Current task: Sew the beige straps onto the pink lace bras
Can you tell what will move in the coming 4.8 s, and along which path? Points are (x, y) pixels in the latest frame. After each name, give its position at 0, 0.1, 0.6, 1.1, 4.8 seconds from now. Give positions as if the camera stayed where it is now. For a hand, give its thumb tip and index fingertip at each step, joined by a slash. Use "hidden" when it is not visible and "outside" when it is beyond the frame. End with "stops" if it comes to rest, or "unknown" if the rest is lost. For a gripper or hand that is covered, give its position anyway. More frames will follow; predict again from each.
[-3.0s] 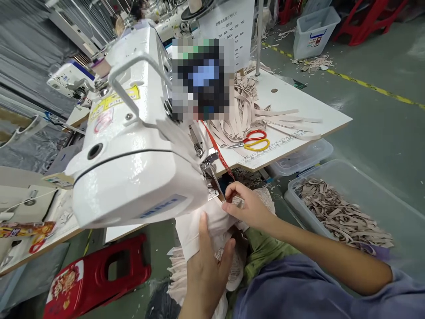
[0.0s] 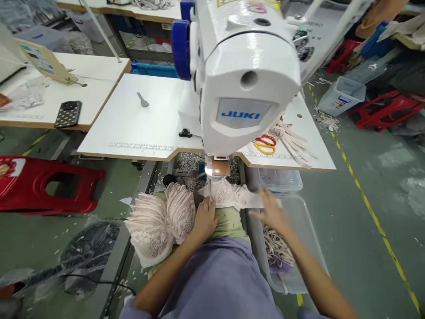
pink lace bra: hidden hidden hidden (243, 225) (223, 204)
left hand: (213, 213)/(216, 202) (196, 217)/(197, 210) unknown
right hand: (247, 206)/(249, 188) (231, 208)/(230, 189) unknown

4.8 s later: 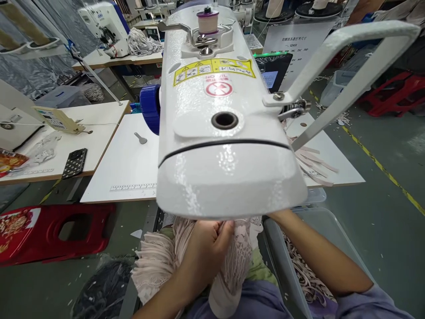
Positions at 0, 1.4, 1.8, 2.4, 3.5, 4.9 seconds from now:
pink lace bra: (234, 255) (226, 249) (225, 251) (225, 238) (221, 231) (230, 228)
left hand: (230, 220)/(237, 222) (218, 217)/(225, 213) (219, 218)/(225, 218) (209, 221)/(218, 216) (197, 224)/(198, 214) (224, 229)/(222, 212)

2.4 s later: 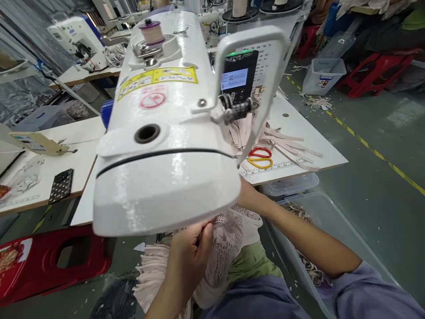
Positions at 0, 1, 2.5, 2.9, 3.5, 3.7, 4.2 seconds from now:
pink lace bra: (227, 239) (223, 233) (231, 229) (231, 230) (222, 230) (213, 236) (209, 235)
left hand: (209, 225)/(218, 218) (198, 230)/(197, 220) (225, 231)/(220, 213) (223, 232)/(218, 212) (206, 233)/(202, 217) (189, 221)/(188, 213) (188, 213)/(184, 220)

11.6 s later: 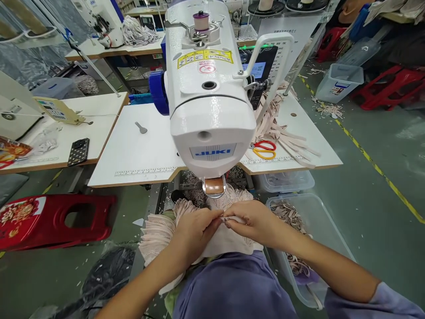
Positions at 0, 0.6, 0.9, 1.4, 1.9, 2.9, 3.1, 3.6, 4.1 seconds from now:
pink lace bra: (229, 237) (228, 216) (226, 216) (219, 216) (230, 205) (229, 203) (225, 203) (224, 204) (202, 230)
left hand: (219, 217)/(223, 215) (203, 199)/(214, 191) (202, 200)/(213, 190) (200, 198)/(212, 190) (204, 197)/(212, 189) (204, 195)/(211, 185) (201, 194)/(207, 187) (196, 192)/(197, 193) (189, 202)/(192, 216)
right hand: (227, 220)/(220, 222) (219, 186)/(226, 193) (218, 188)/(217, 189) (225, 194)/(223, 180) (222, 181)/(214, 182) (220, 179)/(210, 171) (219, 179)/(210, 171) (222, 182)/(221, 173) (196, 232)/(201, 238)

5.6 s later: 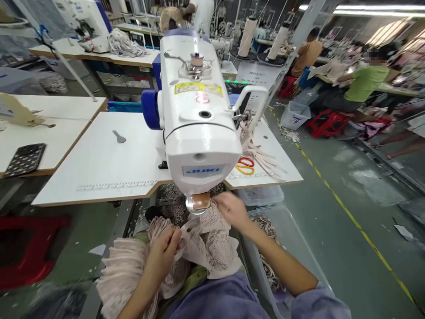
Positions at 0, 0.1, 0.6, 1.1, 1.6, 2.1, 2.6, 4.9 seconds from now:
pink lace bra: (211, 246) (212, 245) (204, 251) (200, 248) (198, 251) (197, 248) (207, 247) (207, 217)
red and yellow scissors: (244, 166) (240, 163) (237, 220) (199, 246) (202, 251) (198, 246) hidden (238, 165)
left hand: (185, 229)/(179, 248) (188, 232)/(181, 250) (185, 224)/(187, 234) (185, 231)/(187, 241) (183, 223)/(184, 238) (181, 221)/(181, 237) (178, 223)/(186, 223) (188, 209)/(188, 205)
right hand: (222, 195)/(214, 191) (241, 169)/(236, 162) (244, 222)/(239, 213) (210, 251)/(204, 236) (216, 259)/(208, 240) (208, 249)/(201, 234) unknown

